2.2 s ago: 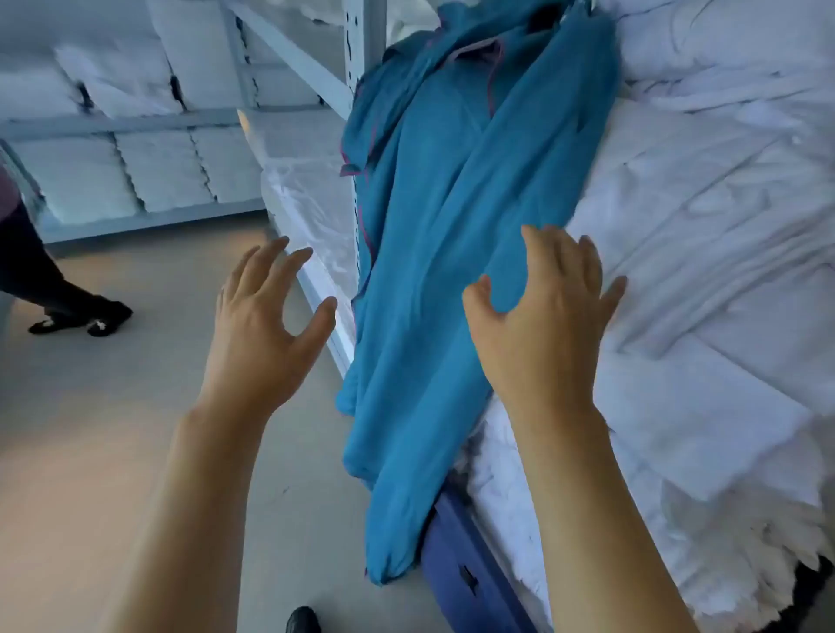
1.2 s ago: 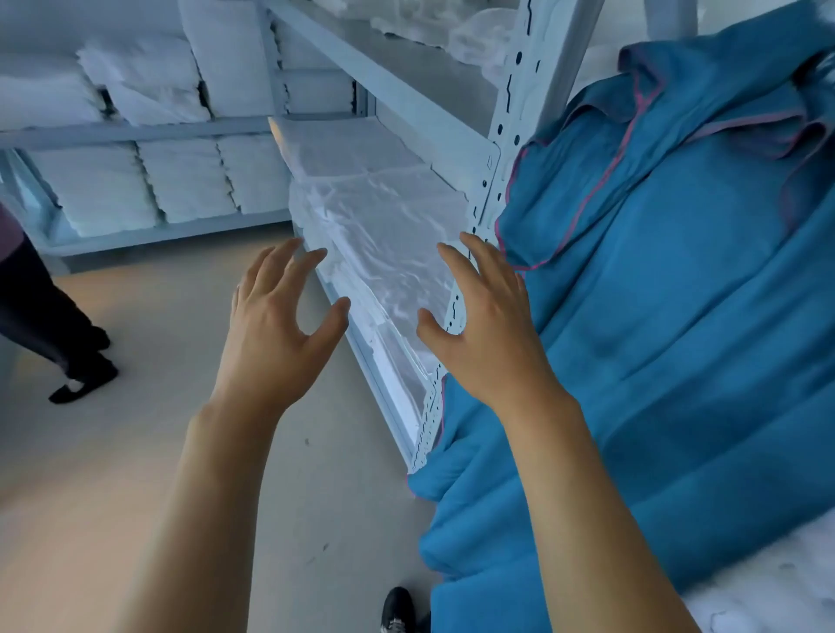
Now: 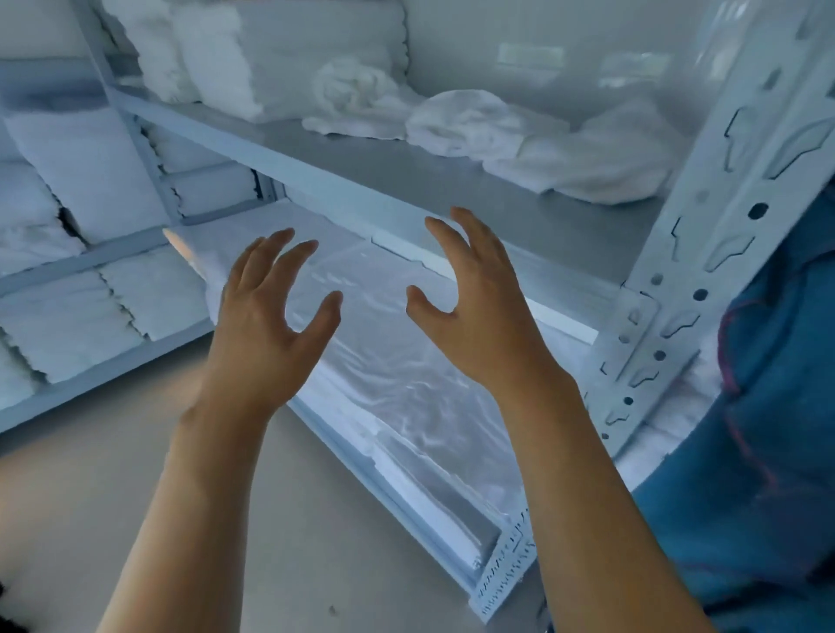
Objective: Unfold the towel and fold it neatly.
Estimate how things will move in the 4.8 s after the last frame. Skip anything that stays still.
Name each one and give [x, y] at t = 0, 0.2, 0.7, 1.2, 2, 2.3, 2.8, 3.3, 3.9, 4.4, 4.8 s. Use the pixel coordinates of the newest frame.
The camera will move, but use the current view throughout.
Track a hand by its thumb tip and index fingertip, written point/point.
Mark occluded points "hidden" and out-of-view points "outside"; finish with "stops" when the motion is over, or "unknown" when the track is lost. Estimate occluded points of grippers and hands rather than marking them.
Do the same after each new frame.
white towel with label: [598, 159] [598, 159] [598, 159] [598, 159] [598, 159] [598, 159] [598, 159] [598, 159] [498, 126] [488, 122] [488, 122]
crumpled white towel: [470, 127] [470, 127] [470, 127] [470, 127] [470, 127] [467, 115] [447, 113] [412, 110] [409, 114] stops
left hand: [334, 294]/[313, 244] [302, 276]/[289, 228] [299, 212]/[293, 169] [384, 157]/[384, 117] [446, 122]/[471, 92] [469, 148]/[495, 121] [441, 143]/[466, 122] [383, 129]/[406, 114] [407, 114]/[433, 88] [399, 136]/[408, 95] [395, 120]/[398, 99]
right hand: [411, 288]/[433, 223] [386, 265]/[412, 204] [377, 193]/[405, 139] [432, 159]/[460, 109] [463, 121]/[492, 83] [487, 150]/[518, 117] [444, 152]/[470, 131] [387, 141]/[407, 119] [407, 153]/[440, 123] [393, 135]/[429, 86] [405, 119]/[413, 101]

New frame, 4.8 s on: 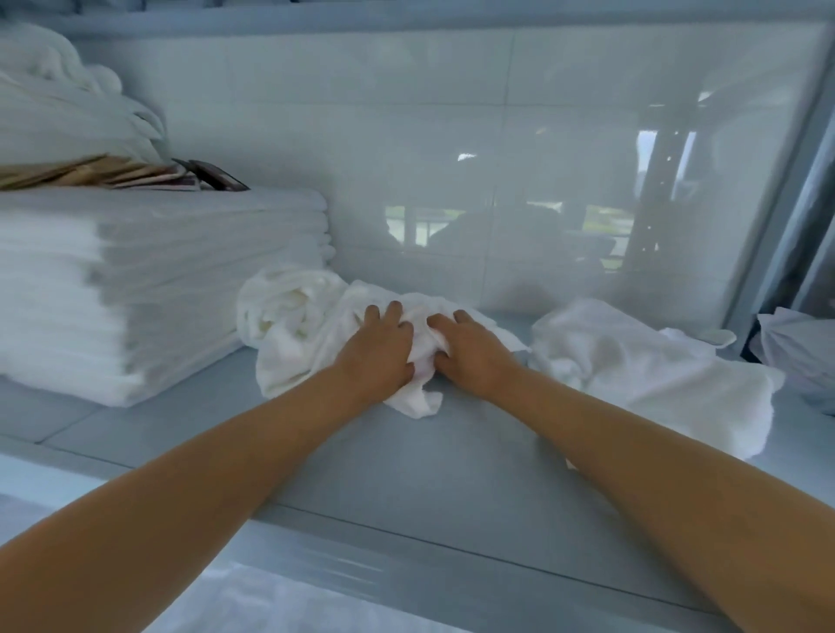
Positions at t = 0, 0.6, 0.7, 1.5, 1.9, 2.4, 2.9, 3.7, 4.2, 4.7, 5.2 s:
white towel with label: [652, 376] [652, 376] [652, 376] [652, 376] [652, 376] [659, 428] [645, 499] [574, 560] [613, 560] [575, 487] [579, 544]
crumpled white towel: [411, 342] [309, 319] [299, 334] [340, 320] stops
crumpled off-white towel: [294, 320] [273, 327] [259, 343] stops
left hand: [414, 360]/[404, 326] [268, 297]/[276, 262] [258, 326]/[280, 274] [351, 319]/[353, 283] [523, 345]/[523, 301] [619, 424]/[613, 381] [548, 493]/[569, 464] [578, 419]/[574, 363] [600, 427]/[587, 422] [511, 321]/[518, 300] [583, 419]/[568, 373]
right hand: [430, 356]/[428, 327] [320, 302]/[310, 267] [291, 331]/[292, 299] [357, 348]/[352, 298] [568, 366]/[567, 316] [642, 435]/[623, 395] [629, 391]/[619, 335] [689, 506]/[650, 479] [661, 426]/[666, 425] [777, 334]/[759, 325] [653, 446]/[644, 396]

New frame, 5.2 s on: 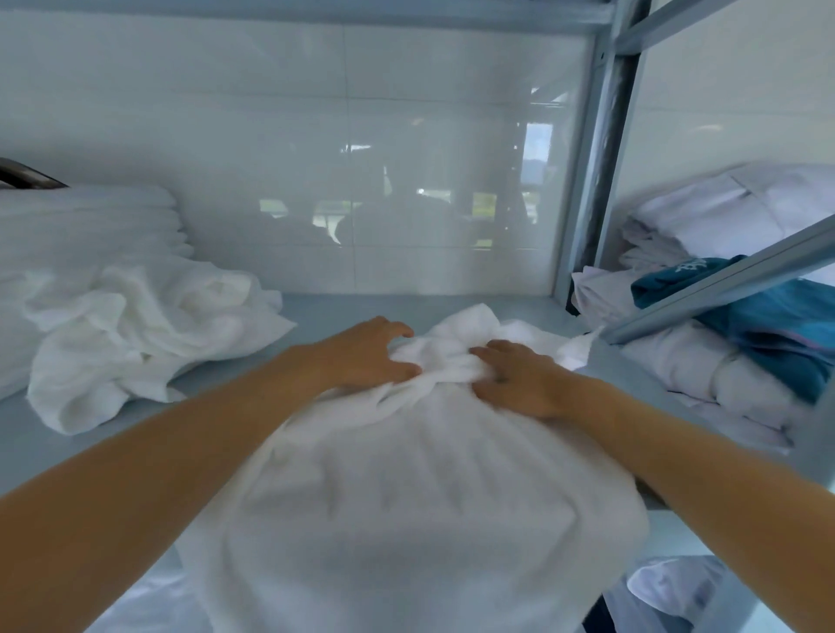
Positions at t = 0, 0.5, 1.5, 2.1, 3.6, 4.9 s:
white towel with label: [417, 476] [425, 467] [426, 456] [446, 477] [458, 449] [417, 514]
left hand: [418, 374]/[411, 338] [326, 309]/[321, 293] [386, 362]/[333, 347] [351, 365]/[333, 346] [393, 363]/[381, 343] [449, 490]/[448, 438]
right hand: [475, 386]/[473, 347] [509, 384]/[504, 339] [473, 318]/[463, 302] [513, 383]/[513, 359] [495, 368]/[487, 344] [477, 476]/[454, 434]

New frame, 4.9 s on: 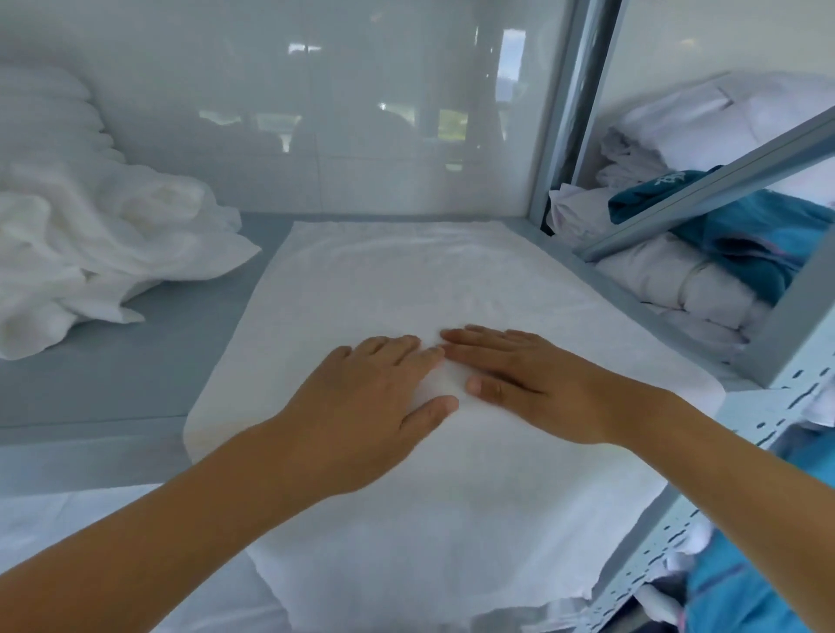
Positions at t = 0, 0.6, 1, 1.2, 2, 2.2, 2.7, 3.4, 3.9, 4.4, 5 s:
white towel with label: [437, 398] [436, 414] [465, 433] [481, 453] outside outside outside outside [452, 386] [448, 441] [448, 431]
left hand: [448, 389]/[440, 345] [419, 423]/[415, 350] [362, 433]/[354, 371] [314, 441]/[339, 409] outside outside outside [95, 387]/[166, 341] [245, 296]/[278, 274] [303, 305]/[306, 314] [383, 381]/[383, 341]
right hand: [471, 378]/[444, 343] [533, 423]/[512, 347] [610, 417]/[584, 359] [625, 413]/[611, 381] outside/[834, 558] outside unknown

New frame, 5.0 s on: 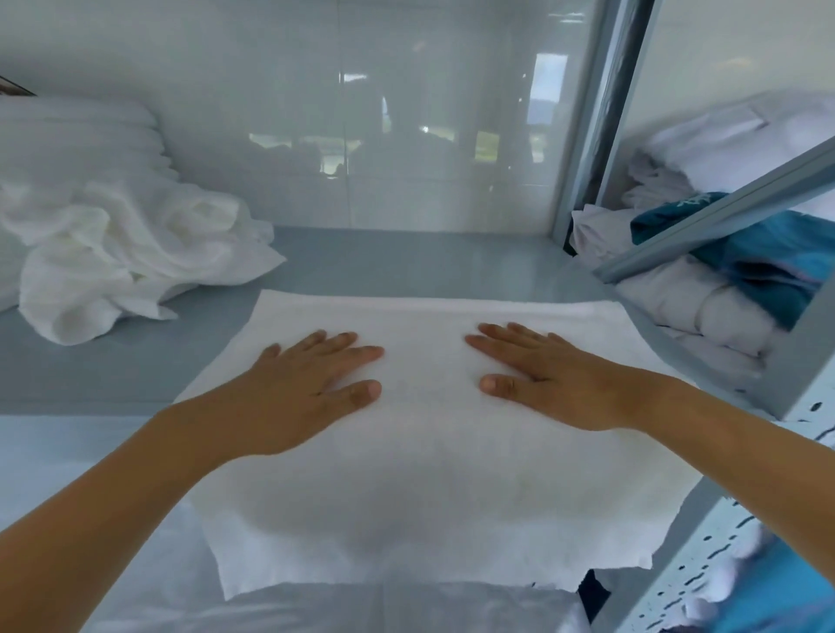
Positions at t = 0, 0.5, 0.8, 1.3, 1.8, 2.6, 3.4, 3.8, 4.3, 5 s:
white towel with label: [437, 437] [431, 387] [430, 387] [432, 372] [442, 328] [439, 325] [431, 321] [439, 323] [441, 321] [444, 330]
left hand: [374, 383]/[383, 347] [382, 301]/[382, 283] [380, 295]/[378, 277] [399, 362]/[412, 329] [417, 319]/[423, 296] [309, 304]/[333, 295] [274, 351]/[302, 341] [267, 287]/[296, 273] [276, 345]/[304, 332] [341, 335]/[353, 336]
right hand: [488, 381]/[469, 335] [455, 300]/[449, 279] [458, 294]/[457, 274] [489, 360]/[468, 324] [478, 319]/[470, 295] [595, 308]/[574, 303] [596, 360]/[577, 346] [645, 298]/[624, 288] [644, 350]/[621, 350] [582, 340]/[552, 337]

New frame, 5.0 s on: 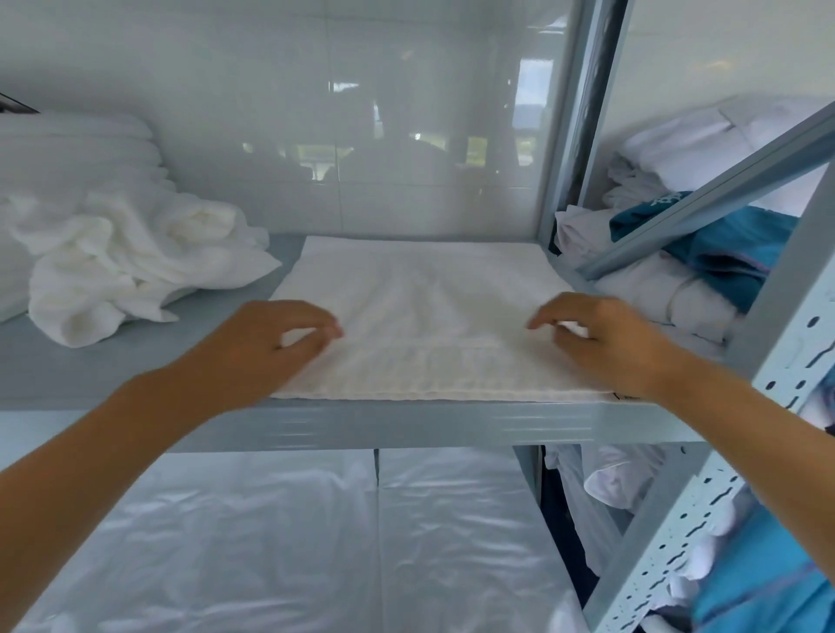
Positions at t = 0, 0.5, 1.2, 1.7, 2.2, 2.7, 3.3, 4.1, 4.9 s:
white towel with label: [428, 324] [431, 325] [425, 377] [420, 395] [416, 410] [412, 418] [413, 442] outside [438, 394]
left hand: [332, 329]/[344, 332] [379, 317]/[377, 295] [361, 360]/[364, 365] [369, 354]/[368, 322] [359, 394]/[362, 339] [304, 424]/[302, 351] [274, 418]/[279, 391] outside/[234, 595] [294, 303]/[302, 291]
right hand: [557, 330]/[529, 328] [493, 314]/[488, 294] [524, 379]/[510, 340] [473, 356]/[464, 322] [485, 406]/[474, 343] [564, 426]/[549, 350] [591, 414]/[577, 381] outside [600, 313]/[589, 299]

